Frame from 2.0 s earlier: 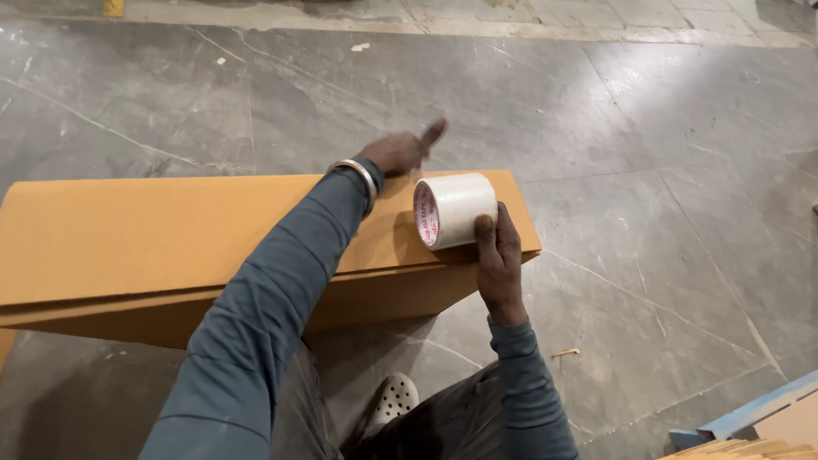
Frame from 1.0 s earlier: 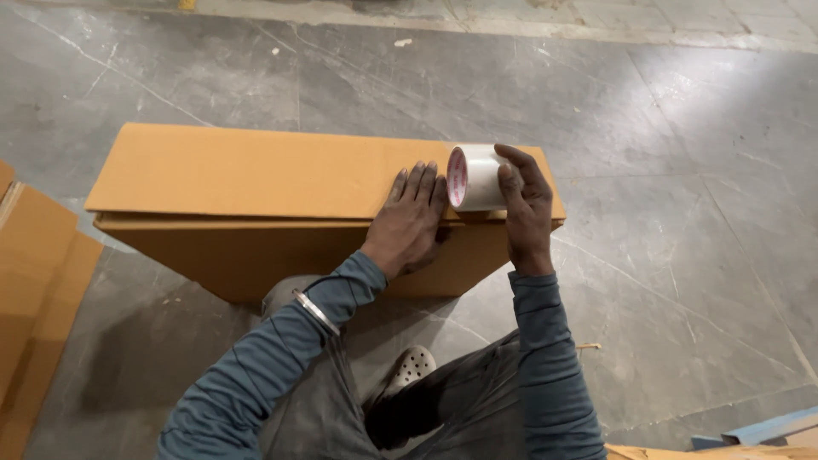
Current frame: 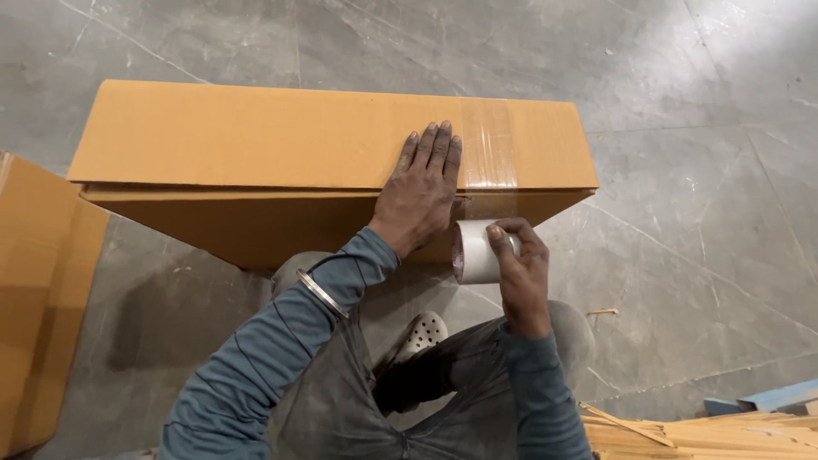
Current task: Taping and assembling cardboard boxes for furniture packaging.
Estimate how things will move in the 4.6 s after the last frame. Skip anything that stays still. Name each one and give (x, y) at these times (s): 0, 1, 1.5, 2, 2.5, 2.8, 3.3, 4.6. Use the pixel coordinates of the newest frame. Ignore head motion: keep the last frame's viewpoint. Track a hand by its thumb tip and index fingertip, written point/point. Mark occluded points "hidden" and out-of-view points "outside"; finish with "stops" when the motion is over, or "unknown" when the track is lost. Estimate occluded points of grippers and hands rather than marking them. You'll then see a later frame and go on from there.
long brown cardboard box: (332, 176) (312, 182) (337, 171) (337, 171) (337, 171) (337, 171) (337, 171) (324, 172)
roll of clear packing tape: (483, 252) (477, 242) (480, 250) (474, 262) (470, 264) (469, 263) (470, 265) (487, 224)
left hand: (449, 188)/(449, 137) (537, 89)/(490, 110) (522, 220)/(536, 183) (512, 236)/(512, 232) (505, 235)/(508, 224) (508, 240)/(510, 222) (515, 225)/(511, 217) (520, 109)/(484, 84)
right hand: (492, 229)/(489, 231) (478, 217)/(476, 223) (497, 220)/(495, 212) (498, 238)/(507, 213) (489, 235)/(492, 224) (493, 235)/(486, 227) (496, 234)/(494, 235) (495, 227)/(492, 228)

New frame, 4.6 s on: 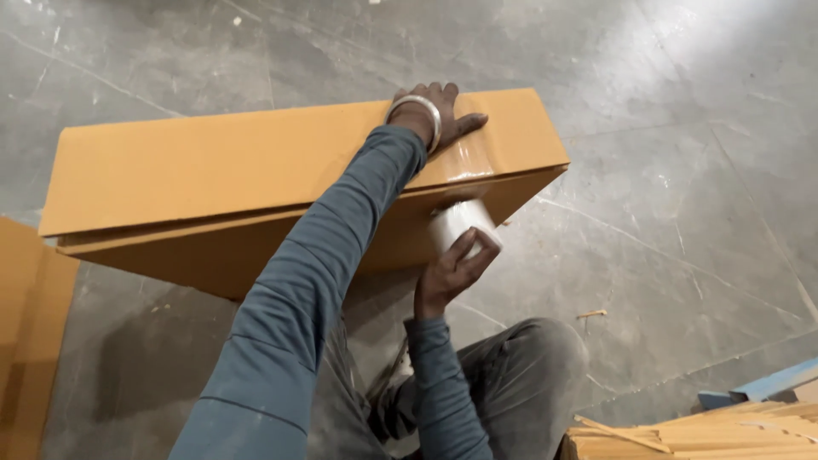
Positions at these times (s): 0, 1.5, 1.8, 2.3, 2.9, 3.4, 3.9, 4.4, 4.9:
long brown cardboard box: (300, 192) (290, 217) (290, 221) (299, 201) (391, 195) (402, 206) stops
roll of clear packing tape: (465, 230) (448, 253) (480, 236) (472, 244) (488, 213) (369, 185) (362, 179) stops
left hand: (486, 116)/(450, 94) (490, 136)/(442, 126) (490, 135)/(450, 130) (351, 135)/(327, 94) (179, 189)/(174, 165) (359, 158)/(360, 130) (340, 127)/(338, 128) (323, 137)/(330, 138) (318, 137)/(321, 137)
right hand: (472, 233)/(470, 234) (470, 248)/(467, 252) (502, 234)/(495, 235) (495, 243)/(490, 242) (518, 205)/(528, 196) (368, 192)/(369, 134) (357, 185)/(359, 130) stops

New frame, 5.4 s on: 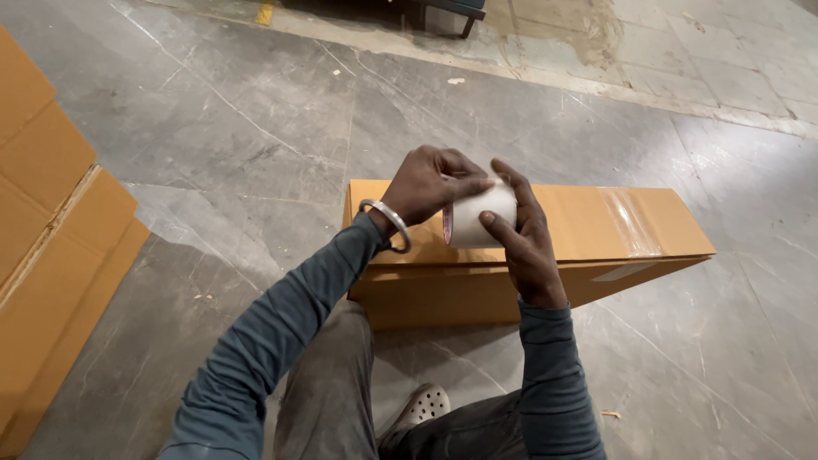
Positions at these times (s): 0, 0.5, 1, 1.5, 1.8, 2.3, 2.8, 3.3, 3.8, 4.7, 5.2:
roll of clear packing tape: (479, 213) (489, 266) (478, 257) (473, 251) (466, 247) (467, 249) (472, 245) stops
left hand: (489, 188)/(481, 178) (449, 143)/(440, 150) (444, 164)/(425, 169) (436, 172)/(413, 178) (431, 179)/(410, 185) (425, 182)/(407, 183) (432, 179)/(404, 181) (430, 170)/(408, 178) (430, 135)/(410, 139) (475, 165)/(446, 165) (475, 165)/(445, 165)
right hand: (482, 217)/(495, 164) (486, 281)/(524, 209) (476, 271)/(506, 207) (472, 260)/(497, 205) (467, 253)/(488, 204) (472, 256)/(488, 209) (487, 264)/(512, 213) (487, 263)/(510, 213) (491, 269)/(515, 218) stops

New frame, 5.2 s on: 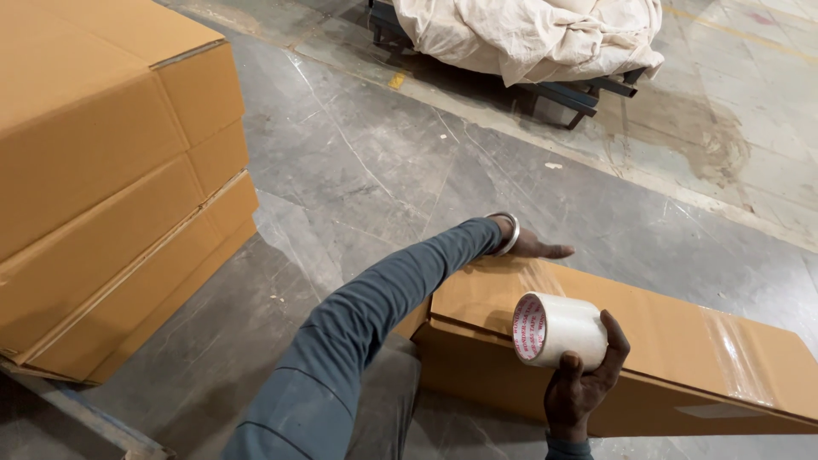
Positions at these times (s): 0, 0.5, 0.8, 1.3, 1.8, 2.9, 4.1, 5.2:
roll of clear packing tape: (559, 332) (559, 330) (558, 330) (567, 335) (569, 334) (569, 334) (518, 405) (494, 394)
left hand: (572, 256)/(539, 248) (574, 260)/(536, 252) (570, 248)/(533, 257) (574, 260)/(537, 258) (578, 236)/(536, 266) (557, 242)/(548, 236) (503, 332)/(509, 292) (531, 378)/(534, 373)
right hand: (573, 357)/(606, 318) (572, 355)/(605, 316) (571, 357)/(604, 316) (581, 362)/(615, 321) (580, 360)/(615, 322) (579, 359)/(615, 322) (528, 392)/(522, 393) (515, 374)/(520, 363)

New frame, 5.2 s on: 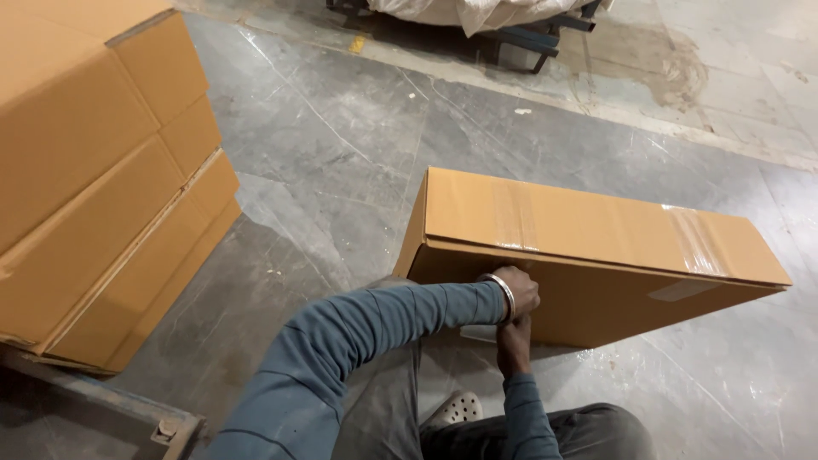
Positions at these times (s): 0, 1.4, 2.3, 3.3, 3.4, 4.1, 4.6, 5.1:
long brown cardboard box: (582, 259) (582, 259) (593, 254) (596, 251) (594, 254) (593, 252) (597, 253) (600, 251)
roll of clear packing tape: (482, 330) (525, 341) (518, 295) (494, 297) (507, 290) (530, 296) (545, 288) (522, 294)
left hand: (513, 309)/(516, 304) (546, 278)/(568, 282) (553, 213)/(519, 192) (549, 217)/(514, 193) (552, 215)/(514, 195) (551, 218)/(512, 202) stops
right hand: (499, 308)/(502, 298) (535, 343)/(543, 334) (514, 298)/(528, 303) (472, 298)/(488, 299) (483, 298)/(497, 298) (524, 302)/(536, 306) (534, 297)/(548, 302) (503, 300)/(518, 304)

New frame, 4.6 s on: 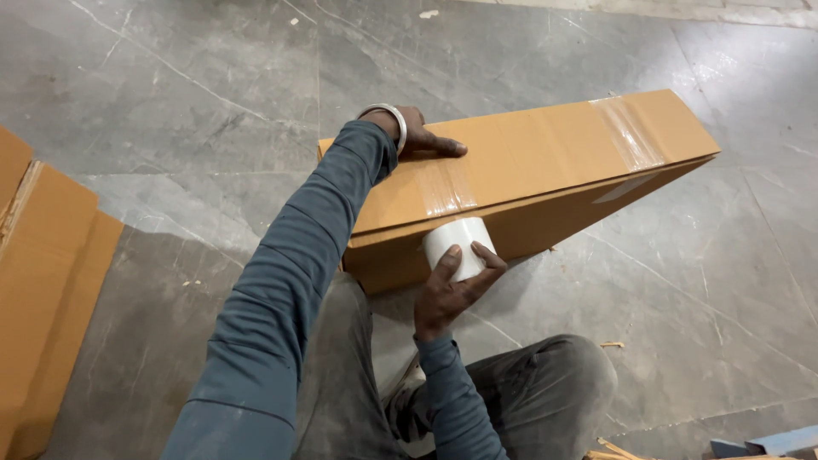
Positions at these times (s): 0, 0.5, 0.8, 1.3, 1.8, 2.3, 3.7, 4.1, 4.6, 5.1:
long brown cardboard box: (509, 189) (512, 186) (510, 188) (522, 187) (520, 183) (516, 205) (425, 154) (293, 62) outside outside
roll of clear packing tape: (460, 249) (439, 259) (420, 274) (398, 305) (402, 323) (400, 336) (400, 336) (400, 336) (400, 336) hidden
left hand: (462, 156)/(417, 142) (461, 158)/(416, 145) (461, 156)/(416, 144) (462, 155)/(417, 144) (453, 158)/(424, 141) (468, 165)/(424, 149) (407, 190)/(373, 151) (251, 257)/(201, 169) outside unknown
right hand: (456, 253)/(472, 252) (427, 263)/(443, 261) (408, 276)/(423, 271) (397, 296)/(412, 292) (395, 312)/(405, 295) (450, 277)/(468, 272) (442, 265)/(402, 271) (413, 225)/(388, 209) outside (151, 286)/(159, 214)

